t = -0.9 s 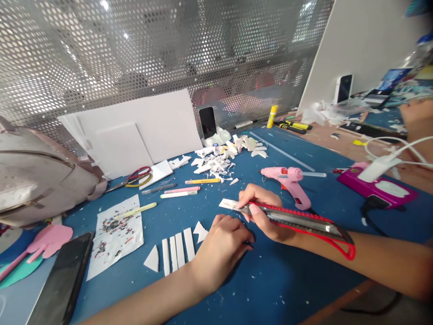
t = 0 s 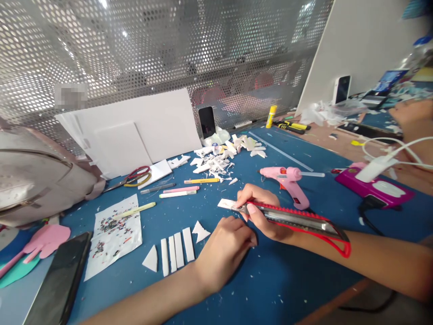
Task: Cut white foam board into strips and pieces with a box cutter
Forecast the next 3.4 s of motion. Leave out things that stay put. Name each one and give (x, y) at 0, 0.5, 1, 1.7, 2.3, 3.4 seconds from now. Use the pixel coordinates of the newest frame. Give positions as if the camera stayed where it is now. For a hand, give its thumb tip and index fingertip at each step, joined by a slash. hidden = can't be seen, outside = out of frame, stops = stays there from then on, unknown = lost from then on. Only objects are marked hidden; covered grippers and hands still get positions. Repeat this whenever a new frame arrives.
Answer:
red box cutter: (296, 220) (295, 221) (294, 221) (292, 229) (285, 232) (281, 222)
left hand: (254, 240)/(255, 248) (256, 242)/(258, 251) (257, 243)/(257, 251) (230, 205)/(234, 216) (211, 159)/(215, 161) (261, 252)/(261, 261)
right hand: (245, 205)/(239, 209) (243, 207)/(239, 210) (242, 208)/(238, 211) (238, 215)/(235, 216) (236, 218)/(233, 217) (234, 210)/(233, 210)

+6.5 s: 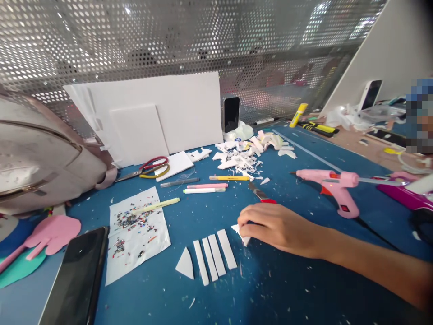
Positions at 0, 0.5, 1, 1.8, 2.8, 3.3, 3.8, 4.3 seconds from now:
right hand: (251, 227)/(247, 237) (248, 251)/(229, 222) (245, 277)/(224, 225) (222, 286)/(205, 235) (219, 290)/(201, 235) (233, 269)/(213, 224) (238, 264)/(219, 223) (235, 223)/(218, 211)

